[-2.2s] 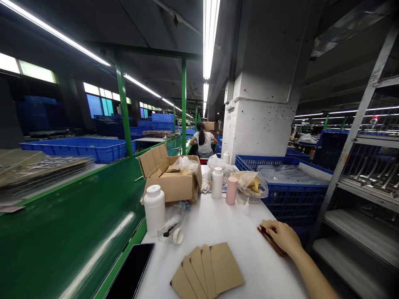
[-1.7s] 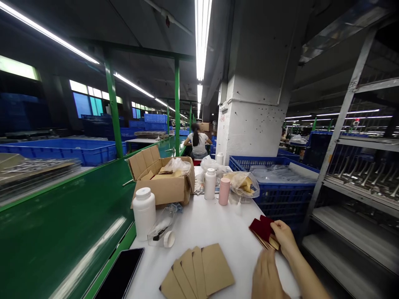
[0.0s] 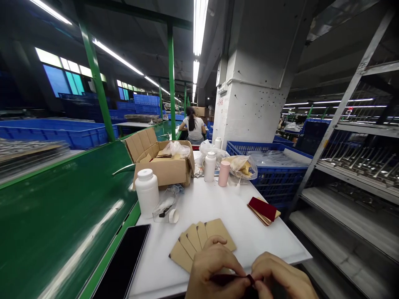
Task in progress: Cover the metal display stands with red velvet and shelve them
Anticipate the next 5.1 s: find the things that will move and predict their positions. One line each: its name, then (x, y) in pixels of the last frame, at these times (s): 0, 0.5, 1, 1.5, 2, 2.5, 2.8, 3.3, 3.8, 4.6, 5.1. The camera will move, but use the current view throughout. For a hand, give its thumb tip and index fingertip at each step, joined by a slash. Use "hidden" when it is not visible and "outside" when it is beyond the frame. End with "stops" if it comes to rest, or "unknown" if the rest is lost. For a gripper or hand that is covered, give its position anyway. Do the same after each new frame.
red velvet sheet with tan backing: (232, 281) (241, 281) (264, 253) (279, 240) (272, 244) (259, 256) (232, 243) (226, 232) (231, 228) stops
red velvet sheet with tan backing: (262, 208) (262, 208) (262, 208) (262, 208) (262, 208) (262, 208) (262, 208) (262, 208) (255, 203) (237, 254) (248, 270)
left hand: (245, 279)/(242, 284) (245, 280)/(242, 285) (256, 274)/(260, 262) (261, 255)/(264, 247) (250, 250)/(255, 249) (241, 242)/(233, 232) (196, 228)/(190, 216) (215, 252)/(225, 230) (225, 251)/(228, 230) (241, 260)/(243, 266) (252, 267)/(254, 273)

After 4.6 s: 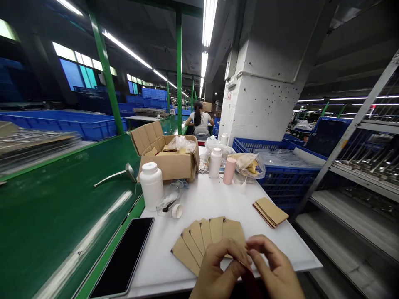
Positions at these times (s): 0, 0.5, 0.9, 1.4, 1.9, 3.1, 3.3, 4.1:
red velvet sheet with tan backing: (245, 266) (257, 289) (254, 291) (256, 292) (250, 270) (263, 258) (265, 259) (254, 248)
left hand: (247, 266)/(249, 273) (258, 276)/(260, 282) (256, 281)/(260, 288) (253, 282)/(257, 287) (249, 267)/(242, 251) (248, 251)/(255, 250) (252, 255)/(260, 256) (247, 248)/(252, 248)
right hand: (249, 253)/(246, 253) (268, 274)/(269, 291) (264, 278)/(264, 293) (261, 281)/(265, 296) (256, 264)/(260, 274) (261, 254)/(262, 243) (264, 253)/(262, 254) (256, 252)/(253, 252)

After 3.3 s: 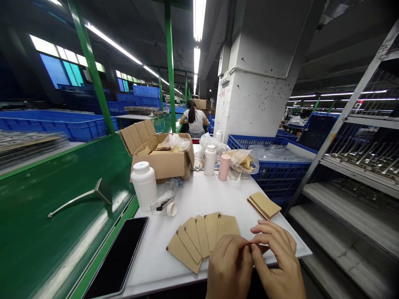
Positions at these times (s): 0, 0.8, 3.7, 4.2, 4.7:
red velvet sheet with tan backing: (254, 250) (245, 241) hidden hidden hidden
metal display stand with square base: (99, 192) (99, 192) (37, 253) (129, 228) (205, 207)
left hand: (244, 248)/(251, 248) (239, 241)/(244, 241) (46, 205)/(28, 207) unknown

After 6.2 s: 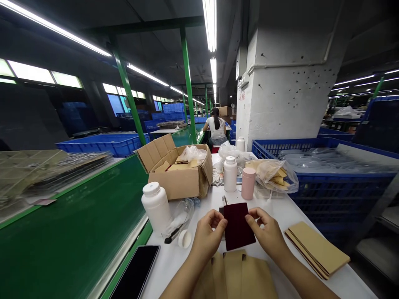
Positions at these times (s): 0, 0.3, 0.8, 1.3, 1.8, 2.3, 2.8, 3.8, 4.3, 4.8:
left hand: (226, 219)/(224, 225) (225, 219)/(220, 228) (223, 216)/(219, 225) (223, 217)/(219, 226) (224, 217)/(221, 226) (223, 216)/(220, 226) (221, 215)/(219, 225) (222, 214)/(219, 224) (222, 212)/(218, 224) (223, 210)/(216, 222)
right hand: (246, 216)/(246, 215) (242, 218)/(246, 228) (240, 215)/(243, 225) (241, 217)/(245, 227) (243, 218)/(243, 226) (242, 215)/(245, 226) (241, 215)/(244, 225) stops

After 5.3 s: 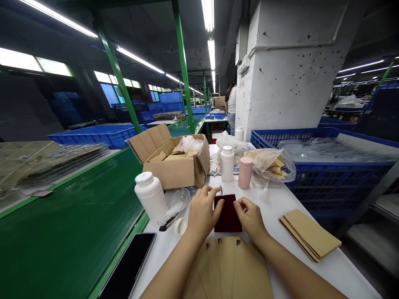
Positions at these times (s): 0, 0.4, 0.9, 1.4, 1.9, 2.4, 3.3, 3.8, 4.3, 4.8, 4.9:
red velvet sheet with tan backing: (228, 213) (229, 215) (230, 215) (227, 210) (226, 210) (226, 210) (224, 201) (230, 196) (231, 197) (235, 203) (235, 207)
metal display stand with square base: (228, 213) (229, 215) (229, 214) (227, 210) (226, 210) (226, 210) (224, 201) (230, 197) (231, 197) (235, 203) (235, 207)
left hand: (220, 198)/(219, 193) (230, 190)/(230, 194) (234, 192)/(232, 197) (221, 201)/(223, 193) (220, 217)/(219, 200) (215, 226)/(217, 221) (219, 210)/(221, 209) (234, 214)/(230, 207) (237, 218)/(232, 204) (238, 220)/(236, 210) (230, 210)/(230, 207)
right hand: (235, 201)/(238, 211) (237, 201)/(238, 209) (235, 209)/(242, 217) (237, 218)/(244, 223) (231, 201)/(235, 207) (244, 221)/(236, 221) (241, 212)/(234, 211) (232, 213)/(239, 202) (252, 200)/(244, 202) (249, 201)/(242, 208) (250, 203)/(241, 208)

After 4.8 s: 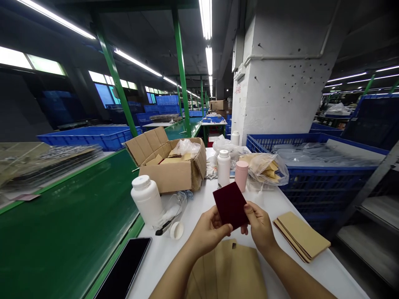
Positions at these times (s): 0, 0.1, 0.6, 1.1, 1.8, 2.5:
red velvet sheet with tan backing: (231, 207) (231, 211) (233, 222) (240, 229) (236, 240) (240, 245)
metal display stand with square base: (231, 207) (231, 211) (230, 211) (237, 218) (236, 221) (239, 226)
left hand: (234, 223)/(232, 213) (226, 214)/(227, 211) (226, 217)/(226, 218) (234, 226)/(234, 226) (230, 220)/(231, 226) (234, 231)/(234, 231)
right hand: (245, 205)/(237, 211) (246, 206)/(237, 212) (239, 218)/(241, 209) (256, 213)/(249, 227) (241, 225)/(240, 232) (254, 226)/(244, 236)

